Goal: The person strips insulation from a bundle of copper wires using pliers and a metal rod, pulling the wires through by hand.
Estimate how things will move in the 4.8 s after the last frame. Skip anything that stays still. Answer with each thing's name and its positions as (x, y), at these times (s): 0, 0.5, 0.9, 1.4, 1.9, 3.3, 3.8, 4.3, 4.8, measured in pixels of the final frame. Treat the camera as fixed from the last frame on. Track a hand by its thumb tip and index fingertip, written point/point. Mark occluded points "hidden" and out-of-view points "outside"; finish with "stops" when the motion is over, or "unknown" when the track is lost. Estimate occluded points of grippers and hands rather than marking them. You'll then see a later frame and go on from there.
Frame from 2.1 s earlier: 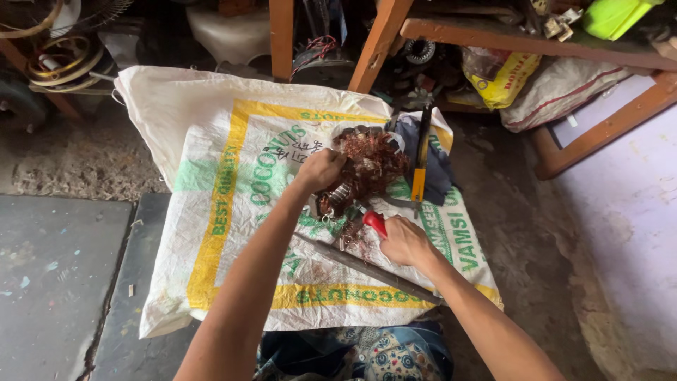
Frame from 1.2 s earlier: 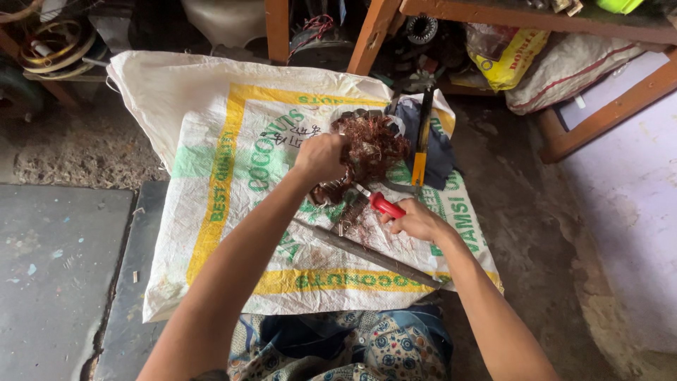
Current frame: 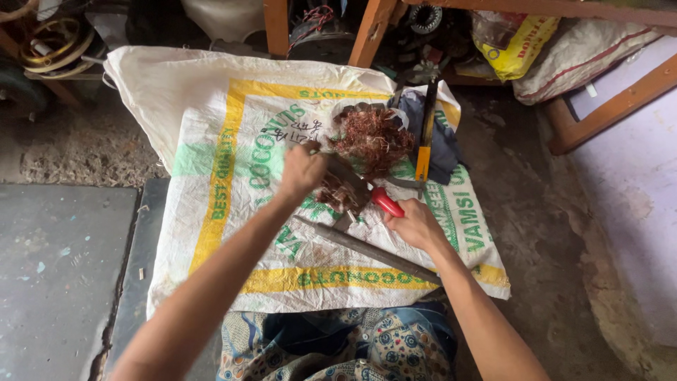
red-handled pliers: (384, 200) (376, 200) (390, 186) (382, 181) (388, 187) (379, 206) (374, 205) (371, 199) (381, 194)
motor stator with copper windings: (340, 183) (337, 178) (319, 181) (326, 181) (321, 176) (320, 172) (324, 172) (324, 173) (332, 175)
left hand: (322, 160)/(323, 156) (343, 170)/(340, 131) (315, 176)/(316, 133) (332, 163)/(347, 144) (315, 161)/(330, 139) (320, 154)/(333, 137) (316, 160)/(333, 133) (321, 162)/(334, 134) (336, 161)/(351, 137)
right hand: (389, 220)/(391, 224) (384, 219)/(386, 222) (402, 208)/(393, 205) (390, 198)/(395, 194) (395, 210)/(392, 208) (395, 230)/(400, 223) (383, 232)/(384, 227) (383, 227)/(383, 220) (396, 223)/(399, 214)

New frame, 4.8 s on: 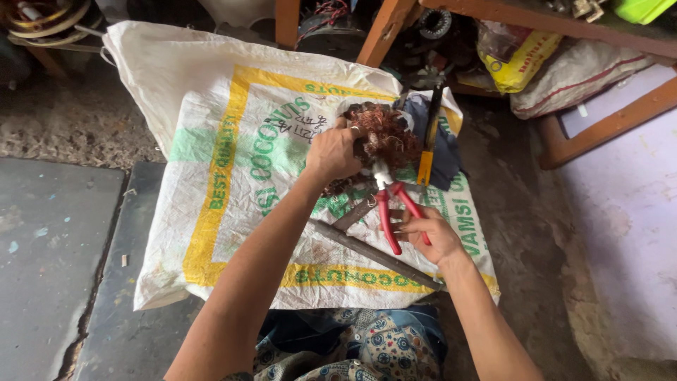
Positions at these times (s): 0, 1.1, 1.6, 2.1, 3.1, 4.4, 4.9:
red-handled pliers: (391, 196) (382, 205) (395, 193) (378, 190) (370, 190) (379, 189) (372, 194)
left hand: (347, 159)/(363, 136) (365, 147)/(362, 138) (365, 147)/(347, 147) (364, 147)/(346, 145) (367, 152)/(352, 153) (364, 159)/(352, 151) (363, 159)/(350, 151)
right hand: (405, 225)/(407, 217) (402, 231)/(394, 225) (421, 218)/(413, 211) (419, 216)/(404, 205) (396, 197)/(401, 204) (408, 209)/(406, 201) (389, 213)/(396, 209)

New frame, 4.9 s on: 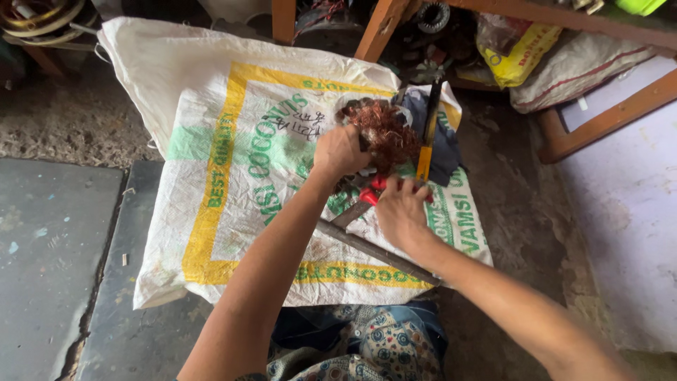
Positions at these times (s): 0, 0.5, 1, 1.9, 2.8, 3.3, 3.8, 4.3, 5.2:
red-handled pliers: (373, 192) (373, 194) (372, 196) (366, 196) (390, 216) (379, 221) (382, 214) (380, 205) (370, 194)
motor stator with copper windings: (350, 173) (348, 172) (352, 174) (353, 175) (341, 171) (336, 179) (335, 176) stops
left hand: (364, 156)/(351, 148) (366, 154)/(349, 144) (364, 156)/(348, 144) (360, 155)/(352, 148) (362, 153)/(358, 141) (358, 163)/(351, 148) (355, 157)/(345, 146) (360, 157)/(350, 145) (365, 146)/(341, 137)
right hand: (390, 211)/(398, 206) (385, 217)/(394, 205) (380, 219)/(388, 206) (384, 221)/(382, 219) (400, 248)/(390, 234) (389, 255)/(380, 239) (388, 247)/(383, 234) (379, 230)/(373, 219) (375, 218)/(380, 201)

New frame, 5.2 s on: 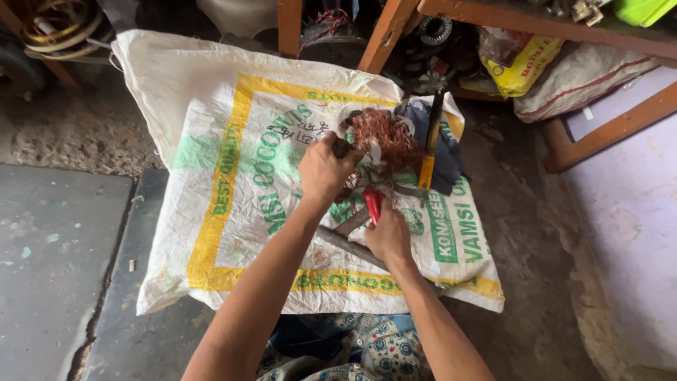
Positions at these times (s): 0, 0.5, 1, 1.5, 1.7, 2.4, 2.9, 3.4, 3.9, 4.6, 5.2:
red-handled pliers: (371, 200) (381, 203) (382, 204) (379, 199) (379, 198) (375, 191) (374, 205) (391, 186) (393, 172) (392, 190) (415, 182)
motor stator with copper windings: (340, 180) (339, 177) (342, 179) (345, 177) (345, 176) (340, 173) (337, 181) (333, 176) (330, 172) (326, 185) (332, 182)
left hand: (365, 153)/(342, 144) (361, 156)/(343, 149) (365, 159)/(344, 149) (361, 147)/(335, 143) (360, 142)/(336, 145) (346, 131)/(323, 132) (343, 144)/(327, 149) (322, 138)/(303, 138) (330, 139)/(315, 142) (347, 151)/(330, 155) (346, 147)/(332, 152)
right hand: (376, 224)/(381, 207) (378, 227)/(378, 223) (375, 227)/(388, 211) (364, 214)/(382, 216) (360, 221)/(386, 219) (360, 214)/(380, 212) (376, 223)/(381, 215) (397, 208)/(398, 201) (392, 190)/(399, 168) (399, 204)/(393, 201) (418, 209)/(405, 192)

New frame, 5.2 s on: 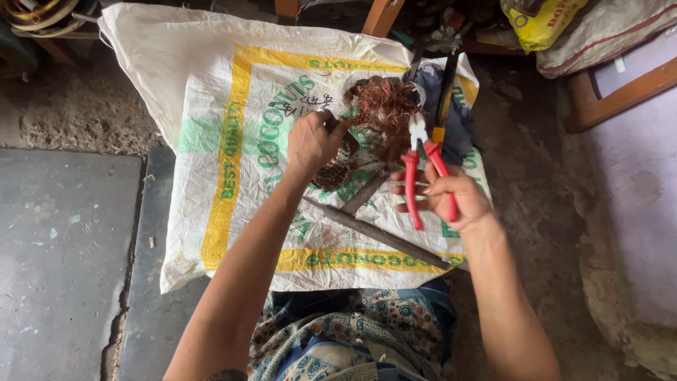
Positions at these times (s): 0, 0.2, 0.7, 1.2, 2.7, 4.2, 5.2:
red-handled pliers: (423, 164) (417, 172) (402, 189) (387, 205) (398, 193) (400, 197) (386, 192)
motor stator with copper windings: (335, 162) (333, 165) (335, 155) (343, 153) (351, 151) (357, 146) (349, 151)
left hand: (349, 124)/(334, 129) (343, 125)/(331, 123) (354, 128)/(340, 127) (358, 120)/(341, 116) (364, 128)/(340, 123) (366, 122)/(356, 116) (364, 128)/(346, 132)
right hand: (426, 193)/(412, 174) (420, 197)/(397, 169) (404, 220)/(392, 204) (395, 231)/(384, 220) (402, 216)/(392, 208) (408, 220)/(399, 216) (387, 213)/(384, 207)

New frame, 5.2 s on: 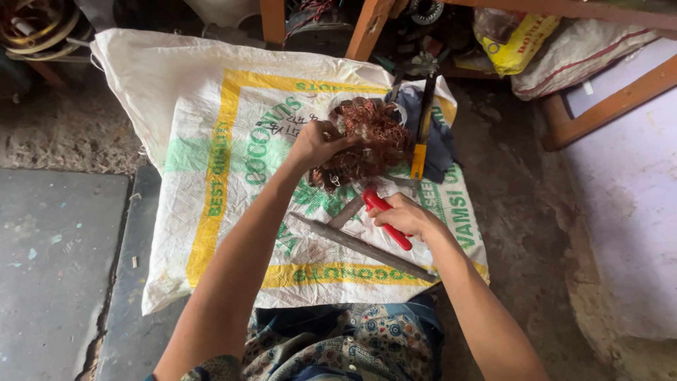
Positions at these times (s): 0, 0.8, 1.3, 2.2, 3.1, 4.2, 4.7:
left hand: (352, 142)/(335, 146) (357, 134)/(332, 125) (353, 133)/(332, 125) (356, 134)/(334, 123) (354, 132)/(328, 123) (355, 132)/(332, 122) (356, 135)/(333, 135)

